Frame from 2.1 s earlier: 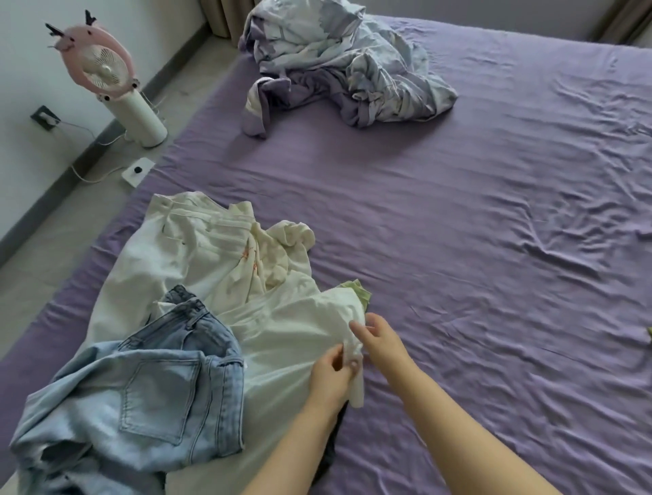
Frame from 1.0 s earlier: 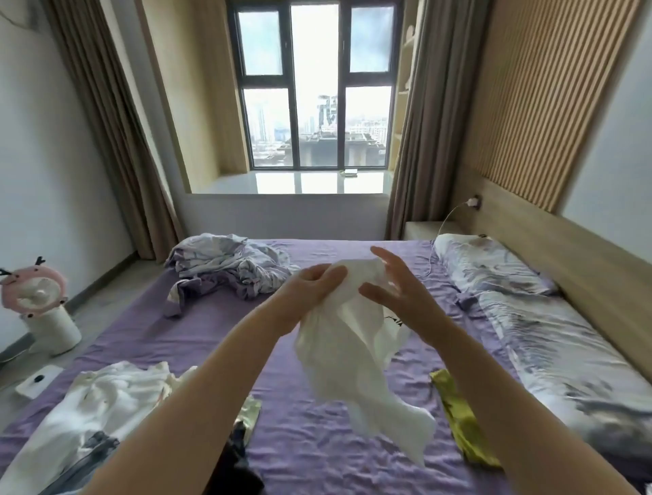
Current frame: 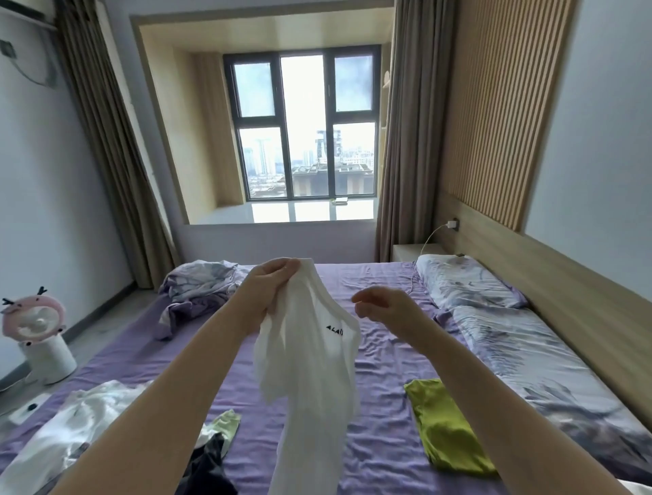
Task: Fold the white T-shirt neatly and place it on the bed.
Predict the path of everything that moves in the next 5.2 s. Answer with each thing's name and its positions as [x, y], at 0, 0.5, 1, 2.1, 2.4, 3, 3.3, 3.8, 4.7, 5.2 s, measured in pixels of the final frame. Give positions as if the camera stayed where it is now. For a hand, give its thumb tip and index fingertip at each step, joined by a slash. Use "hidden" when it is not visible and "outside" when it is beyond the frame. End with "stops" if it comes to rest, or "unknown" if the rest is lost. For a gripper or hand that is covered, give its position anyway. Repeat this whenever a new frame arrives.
white T-shirt: [314, 383] [299, 386] [300, 412] [346, 436] [365, 438] [372, 472] [366, 455] [362, 429] [357, 451] [346, 464]
left hand: [299, 261]/[307, 265] [251, 246]/[263, 251] [233, 282]/[241, 296] [256, 335]/[262, 333] [274, 346]/[281, 350] [265, 378]/[276, 367] [275, 349]/[278, 359] [274, 332]/[279, 338] [275, 343]/[264, 348] [267, 386]/[249, 409]
right hand: [354, 308]/[351, 302] [340, 345]/[349, 347] [356, 354]/[362, 352] [383, 338]/[377, 307] [397, 342]/[412, 340] [429, 353]/[439, 350] [423, 336]/[436, 340] [420, 326]/[435, 331] [414, 338]/[434, 335] [412, 376]/[444, 387]

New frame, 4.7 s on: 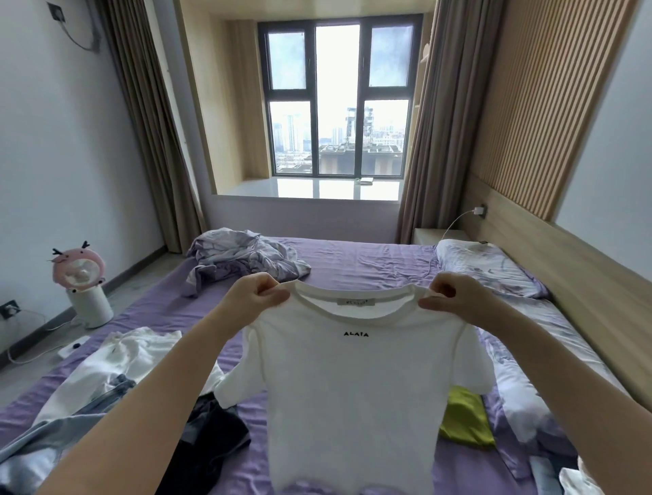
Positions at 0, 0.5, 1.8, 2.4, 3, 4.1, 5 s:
white T-shirt: [354, 393] [344, 406] [330, 450] [336, 409] [347, 406] [340, 419] [334, 409]
left hand: [288, 295]/[279, 297] [279, 332]/[262, 350] [298, 369]/[301, 369] [354, 380]/[359, 374] [391, 370]/[395, 358] [339, 397]/[343, 398] [286, 368]/[280, 373]
right hand: [418, 302]/[437, 300] [413, 337]/[442, 349] [383, 379]/[383, 379] [392, 388]/[401, 380] [397, 378]/[408, 374] [375, 390]/[375, 378] [286, 382]/[293, 365]

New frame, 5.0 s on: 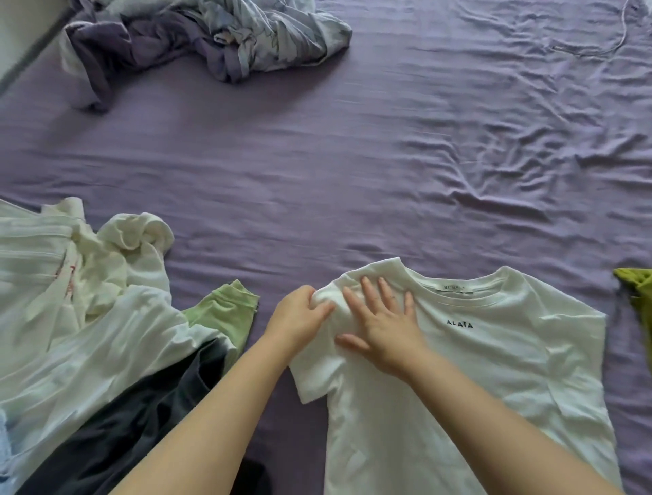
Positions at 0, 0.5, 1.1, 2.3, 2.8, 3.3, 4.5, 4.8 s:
white T-shirt: [458, 408] [461, 407] [475, 432] outside [483, 444] [467, 368] [448, 361] [455, 361]
left hand: [331, 302]/[318, 312] [299, 324]/[282, 331] [333, 320]/[326, 320] outside outside [354, 286]/[357, 279] [539, 443]/[544, 418] [505, 434]/[502, 401]
right hand: [335, 333]/[344, 284] [324, 352]/[345, 295] [378, 400]/[392, 355] outside outside [543, 297]/[548, 305] [600, 455]/[597, 454] [609, 446]/[615, 457]

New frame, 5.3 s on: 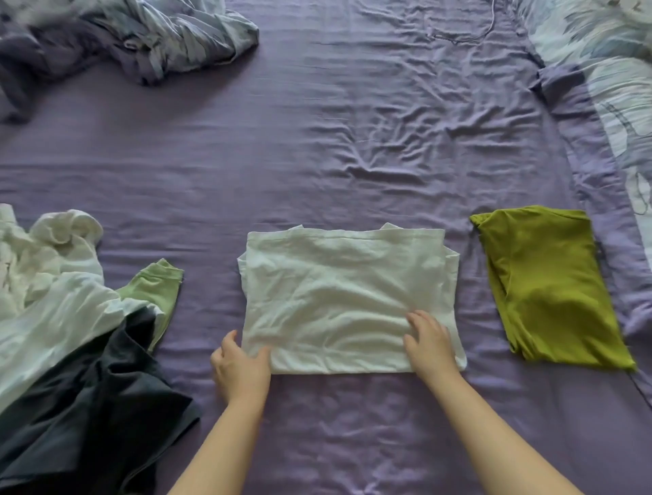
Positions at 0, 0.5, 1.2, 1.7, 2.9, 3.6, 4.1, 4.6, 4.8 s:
white T-shirt: [348, 301] [350, 302] [357, 326] [397, 311] [576, 266] [551, 289] [558, 286] stops
left hand: [266, 347]/[233, 333] [251, 351]/[254, 349] [311, 376]/[302, 372] [453, 356]/[454, 342] [561, 227]/[564, 223] [523, 345]/[503, 320] [450, 422]/[447, 404] outside/[251, 494] outside
right hand: [409, 332]/[406, 311] [235, 288]/[252, 266] [302, 277]/[297, 268] [443, 270]/[439, 261] [646, 260]/[645, 235] [608, 338]/[619, 306] [524, 403]/[512, 371] [316, 488]/[313, 462] [241, 486]/[245, 464]

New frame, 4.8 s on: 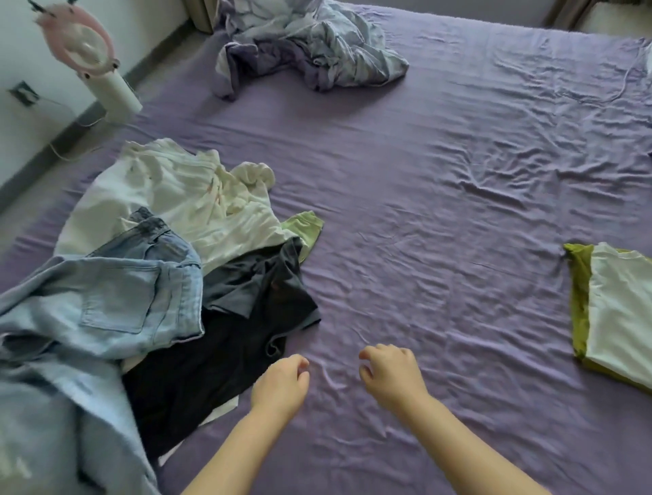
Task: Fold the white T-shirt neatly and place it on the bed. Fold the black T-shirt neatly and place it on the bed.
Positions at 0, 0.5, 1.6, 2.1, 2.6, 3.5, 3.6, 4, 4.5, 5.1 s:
black T-shirt: [219, 342] [219, 342] [400, 339] outside outside hidden hidden hidden hidden outside
left hand: [303, 366]/[307, 356] [255, 290]/[257, 275] [443, 216]/[465, 209] unknown
right hand: [362, 356]/[360, 350] [285, 281]/[296, 267] [478, 257]/[487, 233] unknown

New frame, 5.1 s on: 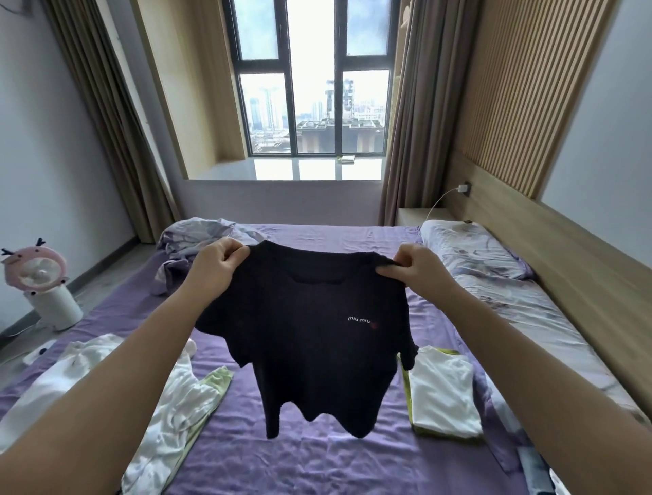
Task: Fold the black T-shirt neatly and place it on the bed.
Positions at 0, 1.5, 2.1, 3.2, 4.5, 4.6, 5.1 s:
black T-shirt: [316, 332] [294, 374] [310, 377] outside [306, 425] stops
left hand: [246, 249]/[246, 254] [287, 279]/[292, 286] [224, 315]/[223, 315] [253, 425]/[253, 427] [321, 408]/[326, 398] [339, 413]/[345, 406] [371, 445]/[374, 420]
right hand: [377, 270]/[397, 270] [318, 289]/[316, 295] [371, 302]/[369, 297] [361, 430]/[362, 432] [363, 397]/[368, 393] [365, 392]/[373, 392] [384, 404]/[391, 385]

